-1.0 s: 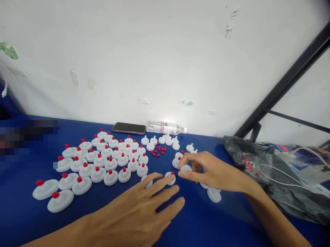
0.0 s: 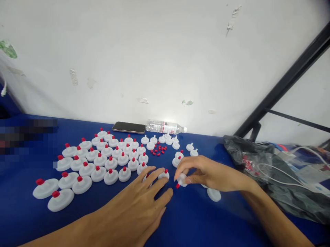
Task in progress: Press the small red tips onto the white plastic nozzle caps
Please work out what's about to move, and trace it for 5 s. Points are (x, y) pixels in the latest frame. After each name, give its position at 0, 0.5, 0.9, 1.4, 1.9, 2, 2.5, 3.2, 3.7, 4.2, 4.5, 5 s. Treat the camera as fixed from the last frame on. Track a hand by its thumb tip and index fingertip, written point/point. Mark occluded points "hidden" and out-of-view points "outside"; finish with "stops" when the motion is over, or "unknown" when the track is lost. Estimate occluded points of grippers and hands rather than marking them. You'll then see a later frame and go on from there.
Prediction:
white nozzle cap: (194, 153) (194, 154) (195, 155) (189, 148) (186, 154) (186, 154) (186, 149) (186, 148) (165, 164) stops
white nozzle cap: (190, 147) (190, 147) (190, 147) hidden hidden hidden hidden hidden (191, 147) (190, 142) (186, 143) (182, 151)
left hand: (167, 210)/(172, 195) (159, 184)/(168, 178) (158, 152)/(156, 156) (165, 147)/(167, 152) (177, 151)/(180, 156) (176, 151)/(179, 155) (177, 146)/(180, 151) (176, 142)/(172, 153) unknown
right hand: (182, 180)/(175, 181) (188, 163)/(189, 165) (194, 155)/(196, 153) (189, 146)/(189, 149) (176, 157)/(182, 147) (175, 158)/(181, 147) (178, 154)/(181, 141) (180, 153)/(185, 147) (193, 142)/(191, 139) (189, 144)/(188, 139) (184, 146)/(182, 140) (178, 156)/(175, 147)

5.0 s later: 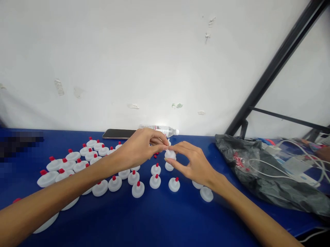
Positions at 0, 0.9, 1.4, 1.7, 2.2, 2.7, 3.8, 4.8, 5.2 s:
white nozzle cap: (170, 155) (176, 147) (172, 146) (180, 149) (179, 158) stops
white nozzle cap: hidden hidden hidden (144, 150) (146, 149) (158, 158) (170, 152) (172, 155) (173, 155)
left hand: (169, 146)/(170, 150) (168, 140)/(172, 147) (162, 141)/(162, 141) (142, 145)/(144, 148) (144, 146)/(146, 151) (152, 150)/(154, 154) (146, 166)/(143, 168) (133, 175)/(136, 178) (151, 161)/(153, 162)
right hand: (168, 160)/(165, 151) (172, 152)/(172, 139) (171, 150)/(168, 143) (178, 147)/(179, 148) (175, 147)/(173, 145) (172, 150)/(168, 149) (174, 148)/(168, 147) (167, 154)/(166, 158) (164, 162)/(167, 152)

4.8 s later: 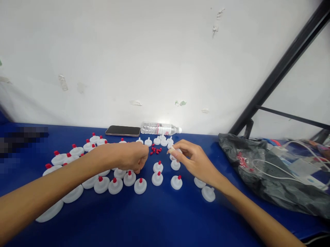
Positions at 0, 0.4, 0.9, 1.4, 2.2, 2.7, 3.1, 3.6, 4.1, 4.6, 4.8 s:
white nozzle cap: (175, 153) (176, 153) (177, 151) (175, 146) (178, 147) (139, 162) stops
left hand: (135, 171)/(138, 174) (153, 158)/(156, 159) (169, 152)/(171, 154) (167, 147)/(166, 154) (169, 143)/(166, 155) unknown
right hand: (170, 151)/(169, 155) (167, 160)/(170, 150) (167, 158)/(171, 145) (169, 156)/(171, 143) (172, 155)/(173, 139) (183, 145)/(173, 140) (186, 151)/(170, 143) (181, 147)/(169, 145) (176, 150)/(176, 146) (170, 159)/(178, 156) (171, 157)/(180, 154)

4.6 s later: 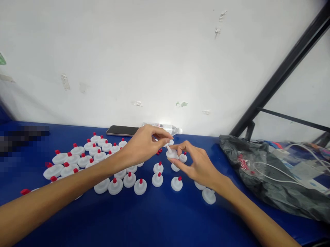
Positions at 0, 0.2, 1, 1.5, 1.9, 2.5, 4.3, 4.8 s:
white nozzle cap: (172, 154) (173, 152) (181, 141) (182, 144) (179, 148) (176, 146) (186, 149) (186, 149)
left hand: (170, 139)/(174, 140) (173, 143)/(174, 144) (169, 140)/(171, 150) (170, 140)/(169, 158) (172, 146)/(168, 162) (175, 140)/(170, 150) (156, 153)/(158, 156) (169, 142)/(169, 145)
right hand: (171, 160)/(179, 157) (171, 158)/(181, 155) (181, 147)/(183, 139) (181, 148)/(181, 137) (180, 152)/(178, 143) (177, 150)/(172, 139) (176, 147)/(176, 141) (173, 154)/(172, 143)

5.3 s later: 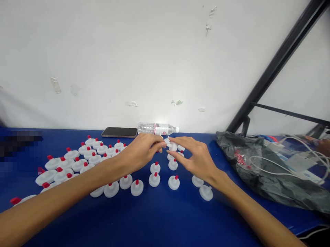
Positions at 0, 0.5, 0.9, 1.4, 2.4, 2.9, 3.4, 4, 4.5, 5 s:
white nozzle cap: (172, 145) (170, 149) (182, 146) (186, 170) stops
left hand: (166, 142)/(165, 151) (164, 143)/(162, 153) (156, 153)/(158, 159) (157, 160)/(161, 166) (153, 146)/(155, 149) (159, 142)/(159, 142) (167, 147)/(162, 147) (166, 137)/(165, 140) (163, 139)/(157, 153) (167, 142)/(158, 157)
right hand: (170, 152)/(167, 140) (167, 154)/(161, 146) (180, 149)/(178, 149) (184, 172)/(185, 172) (167, 136)/(167, 133) (166, 144)/(164, 139) (162, 154)/(163, 137) (165, 145)/(167, 133) (166, 149)/(169, 140) (168, 149)/(170, 143)

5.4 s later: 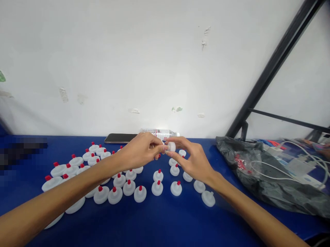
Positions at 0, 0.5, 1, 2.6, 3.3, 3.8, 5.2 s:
white nozzle cap: (171, 147) (176, 150) (175, 155) stops
white nozzle cap: hidden (148, 149) (150, 145) (174, 148) (175, 146) (178, 142) (158, 151)
left hand: (167, 148)/(158, 161) (157, 145)/(156, 138) (157, 142)/(155, 136) (159, 151)/(158, 145) (167, 144)/(170, 147) (173, 141)/(171, 147) (153, 149)/(151, 153)
right hand: (167, 153)/(165, 141) (174, 151)/(175, 147) (173, 150)/(173, 149) (172, 150)/(170, 147) (173, 149)/(170, 145) (175, 146)/(175, 135) (181, 138)/(177, 141)

